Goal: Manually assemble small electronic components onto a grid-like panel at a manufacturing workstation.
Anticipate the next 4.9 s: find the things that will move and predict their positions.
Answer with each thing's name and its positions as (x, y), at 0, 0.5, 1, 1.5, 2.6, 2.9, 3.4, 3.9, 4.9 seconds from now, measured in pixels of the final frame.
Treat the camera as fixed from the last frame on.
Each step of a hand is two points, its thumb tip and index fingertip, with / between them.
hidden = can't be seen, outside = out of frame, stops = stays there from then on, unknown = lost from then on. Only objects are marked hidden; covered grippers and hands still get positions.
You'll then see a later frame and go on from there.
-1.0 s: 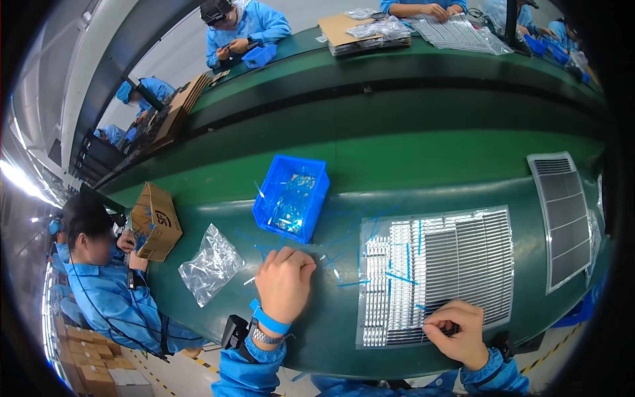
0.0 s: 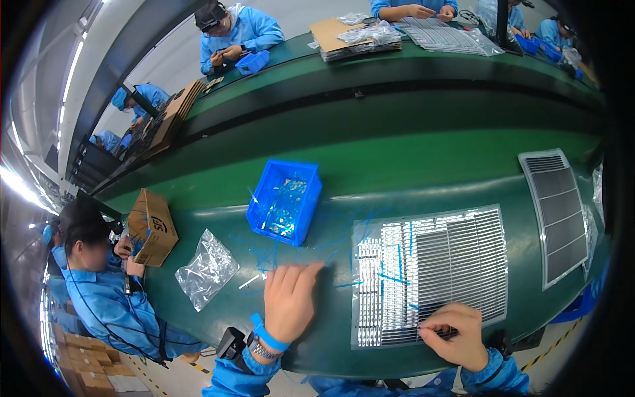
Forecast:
small silver metal strip: hidden (421, 299) (415, 284) (413, 285) (413, 287) (413, 288) (433, 269) (420, 326) (409, 338)
left hand: (309, 281)/(318, 267) (407, 314)/(426, 310) (406, 294)/(406, 285) (403, 290)/(402, 283) (394, 293)/(394, 296) (395, 297)/(396, 298) (264, 240)/(267, 222) (340, 298)/(343, 289) (373, 345)/(377, 335)
right hand: (422, 333)/(426, 326) (423, 293)/(412, 288) (422, 288)/(420, 274) (423, 285)/(421, 281) (426, 289)/(425, 275) (425, 289)/(425, 279) (442, 275)/(448, 267) (432, 330)/(435, 323) (425, 343)/(427, 336)

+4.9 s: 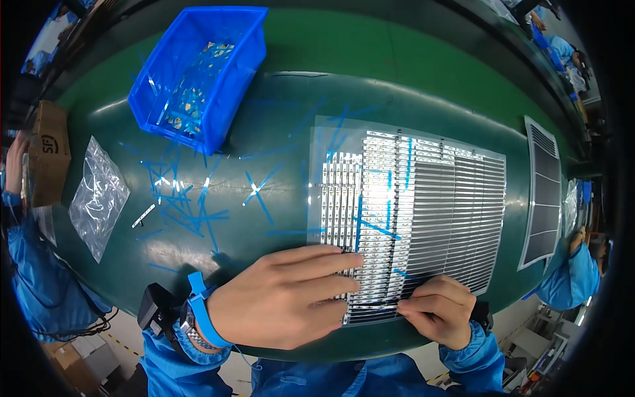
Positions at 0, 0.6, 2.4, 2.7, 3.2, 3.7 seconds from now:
left hand: (335, 321)/(341, 307) (338, 323)/(343, 306) (336, 325)/(357, 312) (335, 319)/(359, 308) (336, 331)/(371, 310) (343, 333)/(372, 311)

